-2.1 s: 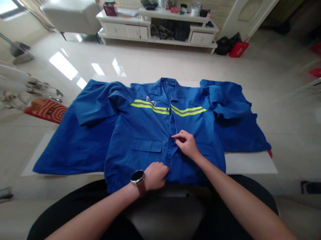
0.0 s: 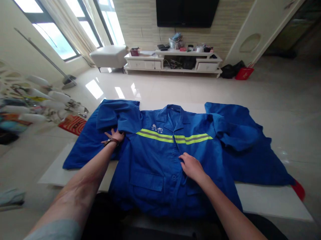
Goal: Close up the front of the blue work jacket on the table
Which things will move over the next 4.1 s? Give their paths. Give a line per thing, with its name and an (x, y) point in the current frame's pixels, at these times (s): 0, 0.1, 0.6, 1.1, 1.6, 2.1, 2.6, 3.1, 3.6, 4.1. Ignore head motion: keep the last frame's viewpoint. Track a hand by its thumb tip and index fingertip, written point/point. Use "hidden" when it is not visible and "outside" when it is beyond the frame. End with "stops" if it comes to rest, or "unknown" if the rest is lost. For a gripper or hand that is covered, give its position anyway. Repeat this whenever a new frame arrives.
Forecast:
left hand: (127, 132)/(122, 129) (125, 133)/(121, 129) (173, 158)/(173, 154) (169, 157)/(171, 158) (169, 159)/(172, 159) (170, 158)/(172, 159) (172, 159)/(173, 160) (169, 160)/(173, 159) stops

